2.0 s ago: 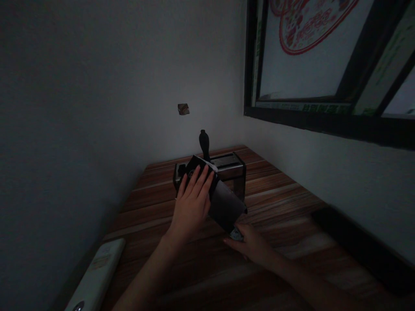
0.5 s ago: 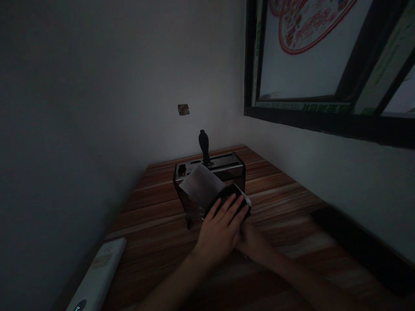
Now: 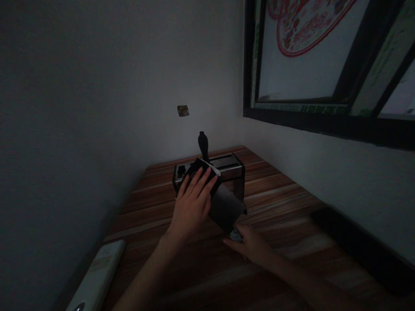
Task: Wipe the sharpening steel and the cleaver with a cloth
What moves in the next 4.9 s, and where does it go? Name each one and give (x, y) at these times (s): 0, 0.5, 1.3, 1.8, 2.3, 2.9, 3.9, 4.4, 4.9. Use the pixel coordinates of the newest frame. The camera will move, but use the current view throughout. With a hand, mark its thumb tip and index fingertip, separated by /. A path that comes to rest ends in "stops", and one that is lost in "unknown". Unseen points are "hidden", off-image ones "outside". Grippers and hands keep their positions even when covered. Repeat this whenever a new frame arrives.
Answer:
black and white cloth: (200, 179) (195, 175) (225, 203) (236, 215) (231, 211) (200, 181) (214, 193) (234, 214) (233, 212)
left hand: (207, 195)/(217, 178) (204, 187)/(212, 170) (238, 226)/(245, 206) (251, 241)/(257, 219) (246, 235)/(252, 214) (209, 198)/(219, 181) (226, 213)/(234, 195) (248, 239)/(256, 220) (247, 238)/(254, 217)

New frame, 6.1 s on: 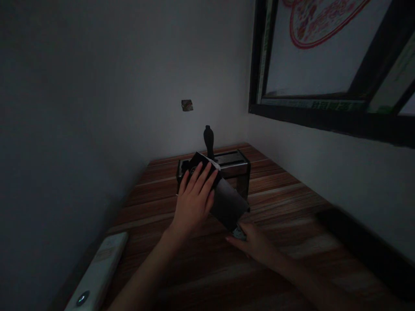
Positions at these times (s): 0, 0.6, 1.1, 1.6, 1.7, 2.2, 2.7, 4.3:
black and white cloth: (200, 174) (237, 209) (239, 213) (233, 206) (228, 200) (201, 173) (200, 172) (235, 206)
left hand: (212, 190)/(217, 171) (251, 234)/(259, 215) (253, 238)/(261, 218) (247, 230)/(254, 209) (241, 223)/(248, 202) (209, 189)/(219, 171) (209, 188)/(217, 170) (249, 231)/(255, 209)

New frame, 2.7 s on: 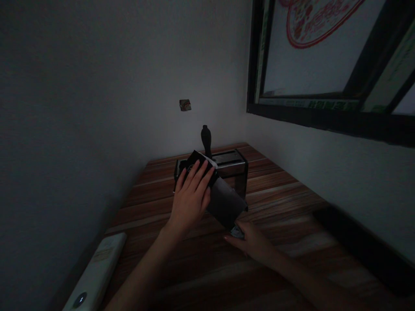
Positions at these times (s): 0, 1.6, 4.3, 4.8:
black and white cloth: (197, 171) (232, 205) (236, 211) (215, 188)
left hand: (207, 187)/(214, 169) (247, 230)/(252, 208) (250, 237)/(256, 213) (223, 206)/(232, 188)
right hand: (226, 236)/(233, 239) (230, 234)/(223, 216) unknown

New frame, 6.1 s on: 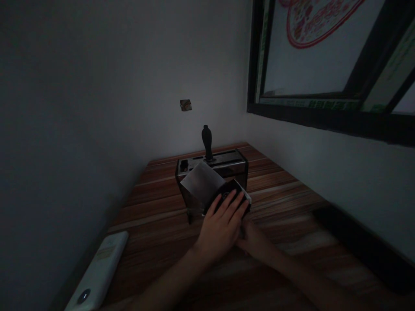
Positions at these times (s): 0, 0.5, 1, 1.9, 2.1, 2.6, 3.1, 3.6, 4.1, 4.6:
black and white cloth: (228, 200) (230, 201) (232, 203) (197, 170) (197, 170) (197, 169) (157, 161) (179, 172) (186, 182) (169, 172)

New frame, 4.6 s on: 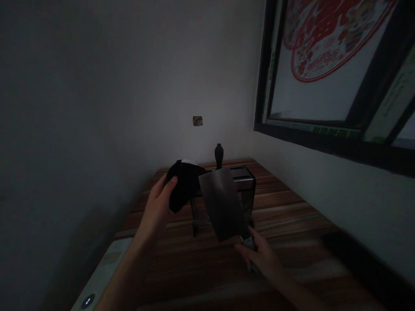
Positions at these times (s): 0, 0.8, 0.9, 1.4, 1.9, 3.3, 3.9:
black and white cloth: (184, 182) (177, 176) (178, 175) (188, 176) (221, 200) (229, 225) (213, 185)
left hand: (176, 176)/(175, 170) (171, 175)/(174, 169) (172, 175)/(175, 169) (188, 185)/(189, 173) (229, 217)/(236, 199) (243, 260)/(251, 232) (223, 203)/(233, 186)
right hand: (235, 242)/(237, 236) (232, 240)/(232, 239) (232, 240)/(232, 238) (232, 239)/(233, 244) (232, 240)/(234, 245) unknown

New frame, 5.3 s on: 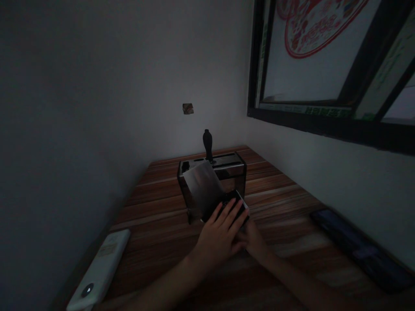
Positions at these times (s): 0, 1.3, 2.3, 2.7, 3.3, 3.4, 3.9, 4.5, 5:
black and white cloth: (227, 209) (200, 170) (217, 201) (228, 212) (218, 200) (212, 191) (196, 169) (213, 195) (228, 214)
left hand: (246, 243)/(248, 211) (205, 186)/(218, 170) (227, 219)/(237, 200) (241, 234)/(249, 214) (231, 219)/(239, 199) (223, 210)/(232, 191) (207, 180)/(215, 162) (224, 214)/(234, 194) (243, 241)/(249, 218)
right hand: (230, 226)/(229, 209) (226, 224)/(229, 226) (229, 223)/(228, 223) (234, 225)/(232, 207) (229, 223)/(228, 218) (228, 223)/(228, 220) (227, 223)/(230, 224) (228, 224)/(229, 224) (234, 228)/(232, 209)

